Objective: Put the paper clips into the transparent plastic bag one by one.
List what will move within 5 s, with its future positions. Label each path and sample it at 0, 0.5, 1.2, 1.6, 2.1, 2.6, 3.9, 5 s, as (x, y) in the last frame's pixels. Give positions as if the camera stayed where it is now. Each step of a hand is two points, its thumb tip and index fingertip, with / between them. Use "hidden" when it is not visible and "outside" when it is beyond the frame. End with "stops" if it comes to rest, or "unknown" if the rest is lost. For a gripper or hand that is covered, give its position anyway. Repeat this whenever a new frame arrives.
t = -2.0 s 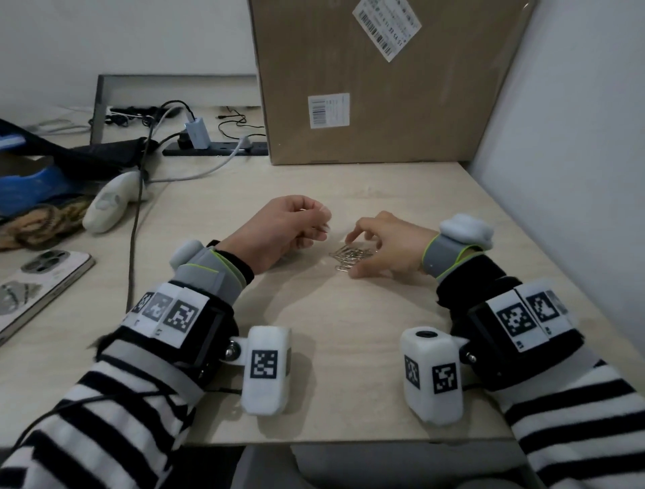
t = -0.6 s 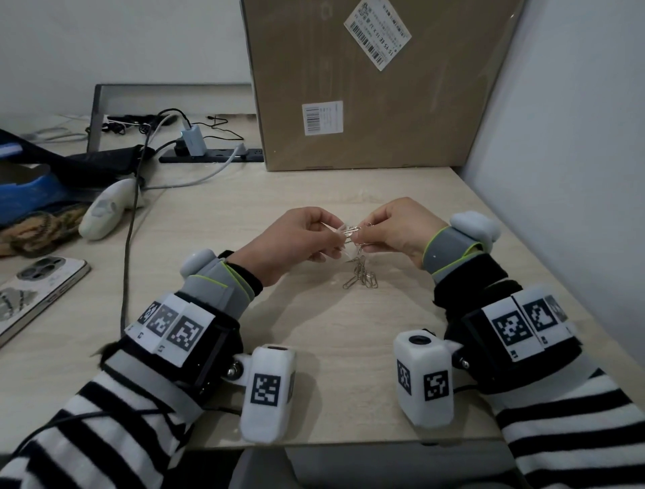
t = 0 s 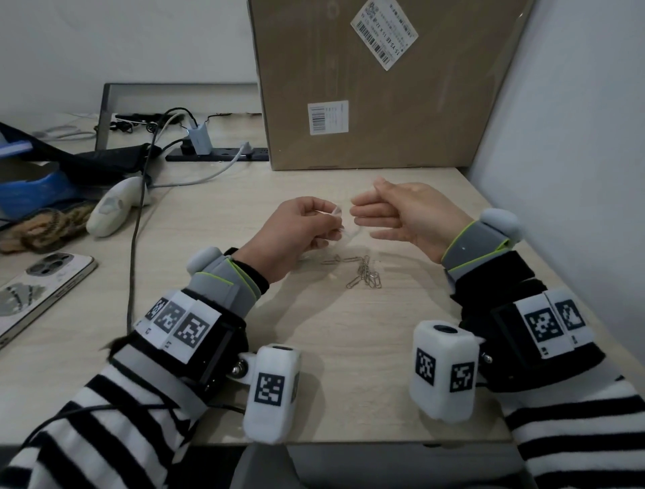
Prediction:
transparent plastic bag: (328, 245) (292, 243) (292, 243) (294, 245) (297, 244) (305, 245) (329, 249) (302, 244)
bunch of metal paper clips: (365, 275) (350, 269) (344, 273) (347, 279) (344, 272) (338, 267) (352, 222) hidden
left hand: (339, 219)/(339, 210) (293, 199)/(290, 188) (293, 200)/(291, 192) (296, 201)/(294, 193) (305, 205)/(302, 199) (314, 214)/(314, 205) (344, 227)/(344, 216) (307, 204)/(304, 194)
right hand: (376, 176)/(354, 201) (363, 235)/(366, 250) (340, 261)/(335, 242) (339, 255)/(335, 257) (349, 281)/(340, 264) (344, 263)/(341, 259) (357, 202)/(350, 216) (362, 268)/(355, 261)

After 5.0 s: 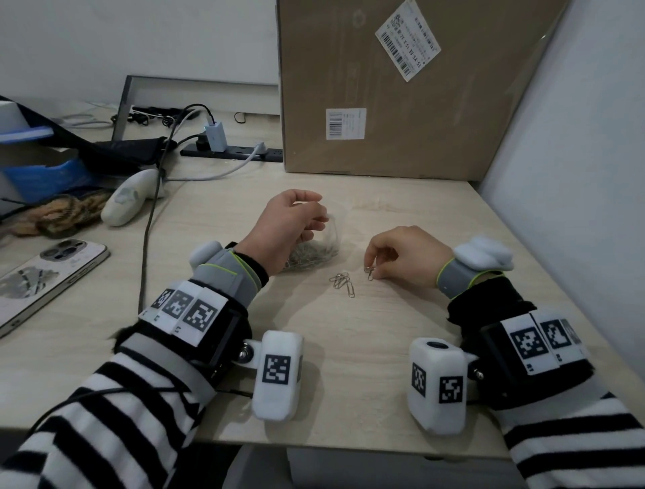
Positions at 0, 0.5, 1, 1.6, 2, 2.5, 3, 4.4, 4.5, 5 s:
transparent plastic bag: (314, 247) (314, 248) (313, 249) (313, 250) (315, 249) (338, 251) (332, 257) (314, 251) (314, 251) (321, 256)
small bunch of metal paper clips: (343, 282) (344, 280) (341, 281) (336, 281) (337, 283) (360, 214) (358, 234) hidden hidden hidden
single metal paper clip: hidden hidden hidden hidden (322, 281) (322, 281) (322, 281) (327, 283) (329, 285) (357, 214)
left hand: (323, 208)/(320, 198) (322, 209)/(320, 200) (323, 210)/(320, 199) (323, 212)/(321, 203) (324, 216)/(322, 205) (350, 232)/(351, 222) (352, 232)/(350, 216) (328, 211)/(322, 199) (328, 212)/(323, 199) (346, 227)/(347, 211)
right hand: (372, 275)/(365, 268) (355, 274)/(354, 270) (344, 287)/(334, 265) (340, 283)/(337, 279) (344, 280)/(340, 276) (362, 222)/(364, 221) (358, 229)/(359, 234) (328, 282)/(328, 279) (331, 282)/(333, 283) (362, 214)/(364, 213)

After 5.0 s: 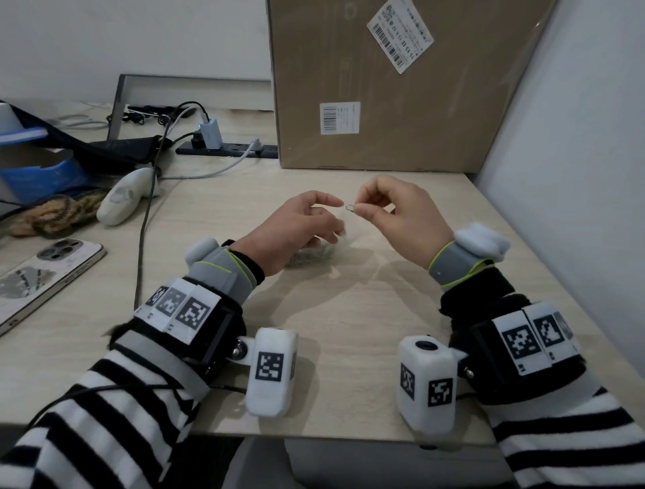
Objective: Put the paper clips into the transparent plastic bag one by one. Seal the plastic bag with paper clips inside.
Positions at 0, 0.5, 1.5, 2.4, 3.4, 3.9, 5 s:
transparent plastic bag: (315, 250) (316, 250) (377, 244) (411, 285) (420, 357) (412, 359) (426, 312)
left hand: (340, 221)/(341, 205) (339, 218)/(341, 199) (378, 175)/(358, 176) (396, 190)/(392, 160) (404, 357)/(409, 297) (390, 336)/(391, 284) (426, 230)/(428, 242)
right hand: (354, 207)/(357, 207) (372, 221)/(347, 218) (384, 163)/(387, 181) (440, 166)/(435, 182) (425, 271)/(435, 291) (408, 384)/(405, 328) (416, 212)/(432, 209)

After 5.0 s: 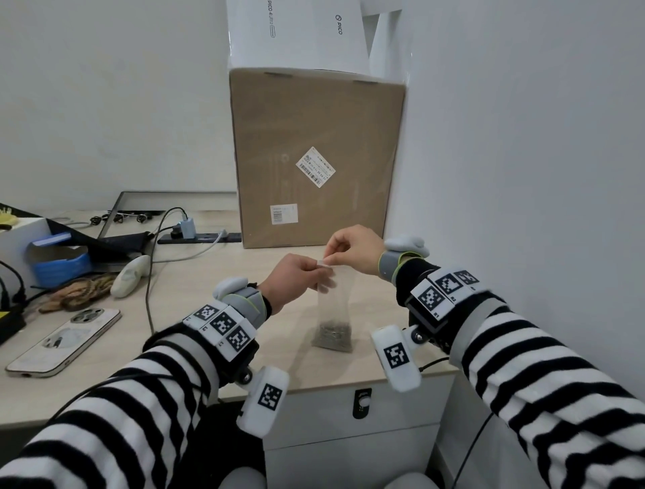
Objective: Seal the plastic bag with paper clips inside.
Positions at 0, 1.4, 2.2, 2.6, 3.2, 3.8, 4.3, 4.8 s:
transparent plastic bag: (334, 311) (324, 307) (320, 310) (318, 312) (318, 307) stops
left hand: (329, 271)/(332, 277) (328, 270)/(325, 280) (329, 276)/(327, 283) (321, 264)/(324, 273) (317, 263)/(317, 270) (314, 260)/(313, 263) stops
right hand: (322, 262)/(326, 260) (321, 251)/(323, 258) (313, 260)/(326, 265) (315, 256)/(320, 257) (315, 253)/(320, 246) (324, 265)/(327, 252) (329, 263)/(336, 245) (341, 265)/(348, 249)

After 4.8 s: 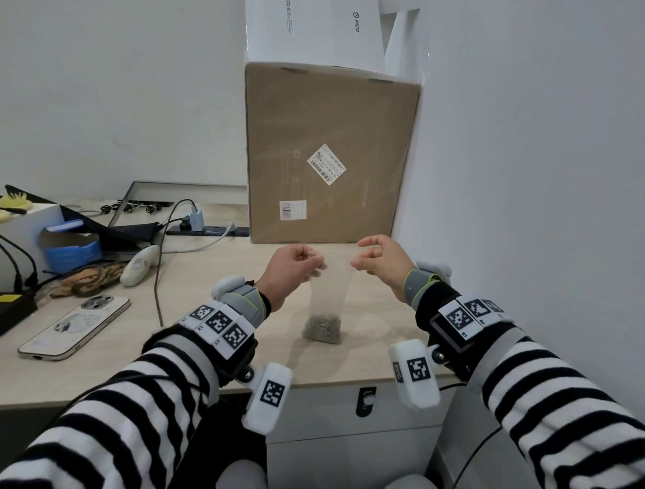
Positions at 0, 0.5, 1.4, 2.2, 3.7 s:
transparent plastic bag: (328, 299) (329, 300) (330, 300) (350, 297) (361, 287)
left hand: (322, 256)/(320, 258) (319, 258)/(311, 258) (334, 261)/(331, 265) (347, 257)/(341, 262) (349, 311)/(350, 297)
right hand: (351, 262)/(359, 246) (349, 262)/(355, 256) (342, 260)/(347, 261) (356, 258)/(364, 262) (364, 313)/(365, 289)

